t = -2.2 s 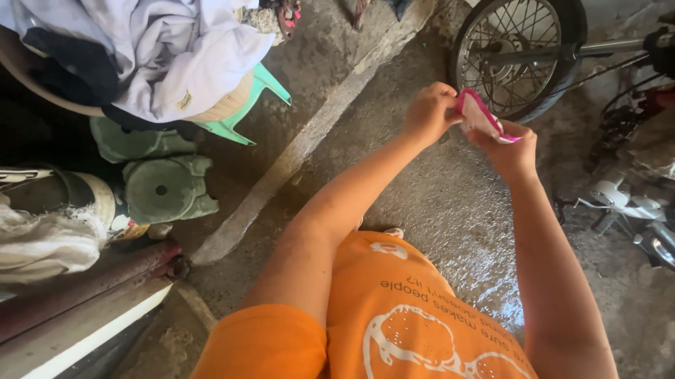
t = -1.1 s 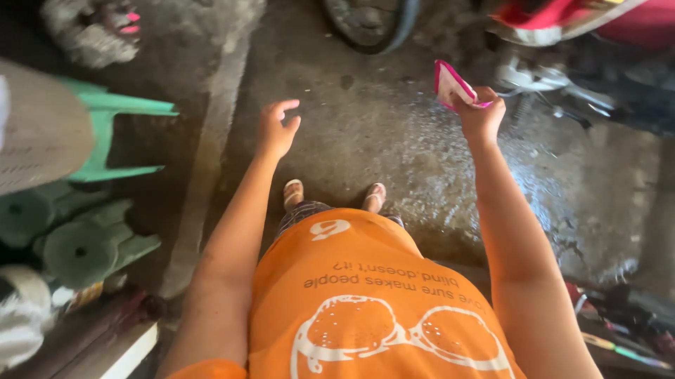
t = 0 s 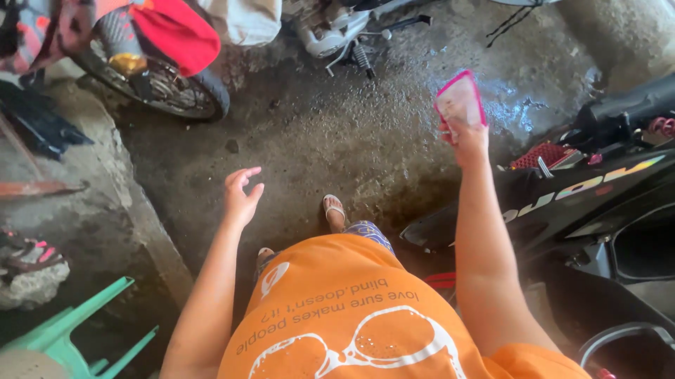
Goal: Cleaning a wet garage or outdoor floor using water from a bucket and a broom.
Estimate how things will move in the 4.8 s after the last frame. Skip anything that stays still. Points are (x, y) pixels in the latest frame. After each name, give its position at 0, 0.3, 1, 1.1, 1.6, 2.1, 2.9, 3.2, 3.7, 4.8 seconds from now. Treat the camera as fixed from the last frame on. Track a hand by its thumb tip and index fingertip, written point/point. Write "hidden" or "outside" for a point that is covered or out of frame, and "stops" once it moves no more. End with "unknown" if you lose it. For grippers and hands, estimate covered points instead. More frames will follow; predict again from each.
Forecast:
pink and white detergent sachet: (461, 101) (464, 91) (403, 107) (376, 118) (338, 102) (325, 99) (312, 87) (310, 87) (382, 85) (512, 120)
left hand: (262, 187)/(258, 170) (276, 179)/(274, 162) (341, 139)/(341, 108) (355, 132)/(352, 100) (319, 116)/(311, 104) (309, 118)/(299, 111) (290, 110)/(281, 100) (295, 115)/(285, 113) (356, 106)/(346, 96) (396, 115)/(399, 96)
right hand: (454, 116)/(455, 106) (462, 99)/(470, 94) (402, 119)/(411, 105) (379, 129)/(383, 116) (352, 112)/(354, 96) (329, 118)/(328, 101) (311, 105)/(311, 87) (308, 107)/(310, 89) (376, 105)/(380, 89) (514, 132)/(508, 128)

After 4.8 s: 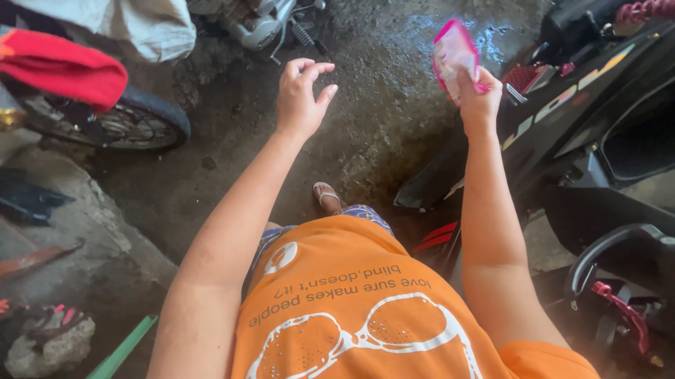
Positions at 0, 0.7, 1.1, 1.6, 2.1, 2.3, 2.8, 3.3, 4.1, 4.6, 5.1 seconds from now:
pink and white detergent sachet: (456, 59) (368, 80) (347, 74) (308, 82) (208, 153) (160, 195) (91, 293) (204, 303) (326, 340) outside outside
left hand: (334, 90)/(330, 69) (349, 79)/(352, 70) (316, 90)/(293, 60) (288, 96)/(275, 78) (201, 162)/(189, 160) (160, 205)/(151, 203) (90, 291)/(82, 289) (189, 292)/(186, 290) (273, 319)/(257, 294) outside outside
right hand: (461, 70)/(455, 68) (381, 92)/(355, 84) (354, 87)/(357, 75) (319, 89)/(315, 72) (220, 151)/(205, 146) (175, 182)/(172, 180) (99, 297)/(82, 298) (216, 310)/(203, 306) (317, 351)/(323, 335) outside outside

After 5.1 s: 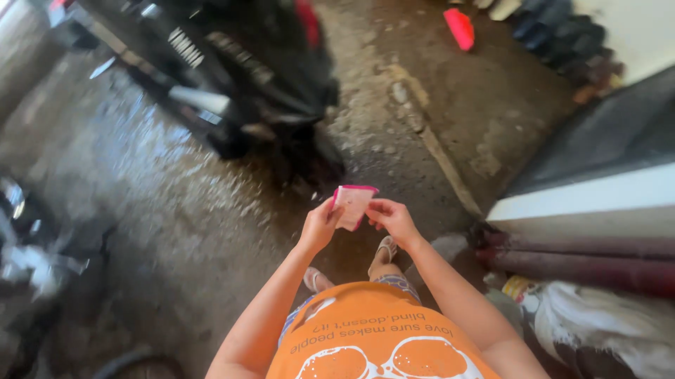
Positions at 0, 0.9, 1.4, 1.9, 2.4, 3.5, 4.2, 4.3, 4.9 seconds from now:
pink and white detergent sachet: (353, 205) (517, 133) (520, 30) outside outside outside outside stops
red broom with wooden handle: (459, 28) (459, 28) (459, 28) (459, 28) (459, 28) (459, 28) (459, 28) outside outside
left hand: (342, 208)/(336, 204) (508, 128)/(512, 115) (512, 29)/(520, 10) outside outside outside outside outside outside
right hand: (369, 214)/(367, 205) (535, 141)/(530, 139) (542, 35)/(537, 34) outside outside outside outside outside outside

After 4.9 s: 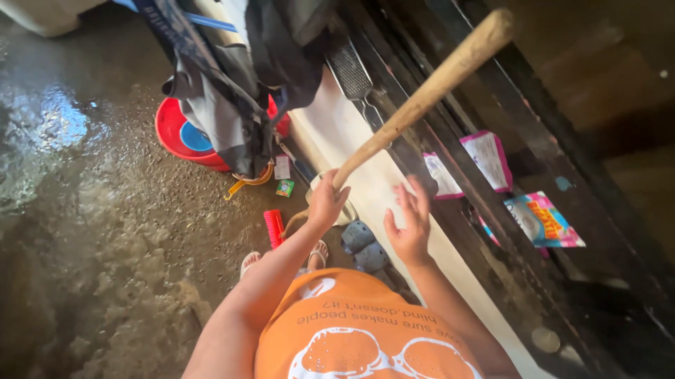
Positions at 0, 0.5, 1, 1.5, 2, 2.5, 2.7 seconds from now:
red broom with wooden handle: (343, 176) (303, 209) outside outside outside outside outside
left hand: (349, 188)/(336, 168) (315, 217)/(308, 213) (191, 348)/(190, 346) outside outside outside outside
right hand: (389, 208)/(400, 183) (305, 212)/(305, 188) outside outside outside outside outside

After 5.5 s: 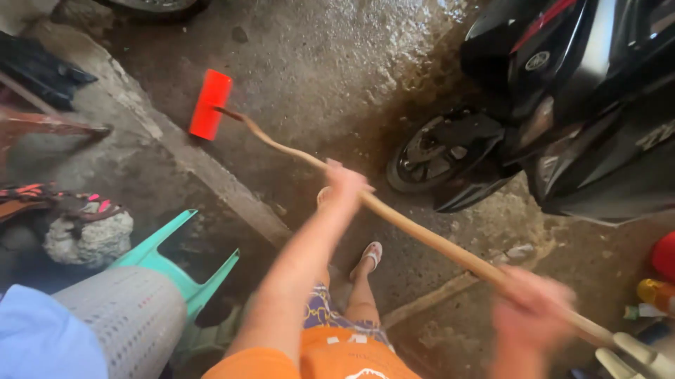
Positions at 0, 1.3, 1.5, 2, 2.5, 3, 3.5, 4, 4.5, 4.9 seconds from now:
red broom with wooden handle: (371, 202) (425, 250) (396, 219) (419, 218) (408, 181) (369, 100) (361, 90) (382, 145) (415, 207) (433, 164)
left hand: (348, 175)/(355, 178) (453, 284)/(457, 283) (423, 245)/(426, 242) (458, 282)/(463, 278) (430, 241)/(430, 236) (374, 145)/(375, 146) (377, 152)/(380, 152) (397, 224)/(401, 222) (420, 304)/(430, 302) (425, 228)/(428, 227)
right hand: (561, 310)/(544, 323) outside (542, 349)/(543, 364) (541, 363)/(536, 378) (526, 358)/(522, 368) (428, 251)/(432, 256) (413, 219)/(415, 222) (441, 324)/(438, 329) (462, 349)/(460, 360) (469, 319)/(469, 330)

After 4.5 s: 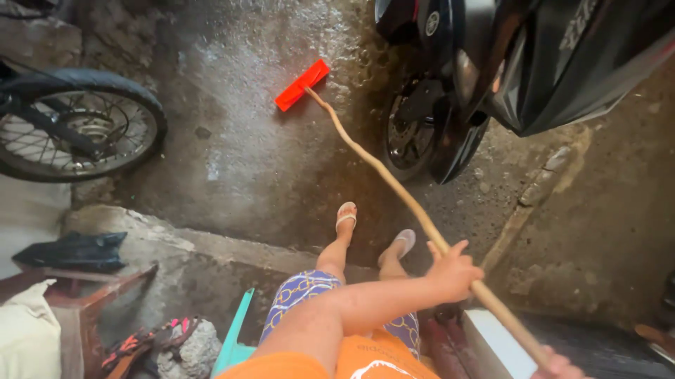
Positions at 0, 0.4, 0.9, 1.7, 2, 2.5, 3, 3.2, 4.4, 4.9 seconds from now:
red broom with wooden handle: (409, 200) (401, 158) (399, 167) (361, 117) (325, 42) (299, 187) (242, 138) (248, 64) (302, 124) (297, 94)
left hand: (463, 279)/(470, 272) (431, 210)/(433, 208) (408, 211)/(412, 207) (373, 166)/(376, 161) (340, 110)/(349, 106) (300, 243)/(300, 240) (251, 179)/(255, 178) (263, 111)/(267, 111) (285, 166)/(284, 165) (286, 145)/(294, 143)
right hand: (512, 306)/(515, 317) (506, 275)/(512, 285) (450, 288)/(460, 286) (408, 257)/(407, 266) (361, 179)/(357, 185) outside (232, 313)/(228, 319) (255, 215)/(252, 222) (334, 356)/(324, 348) (292, 290)/(280, 292)

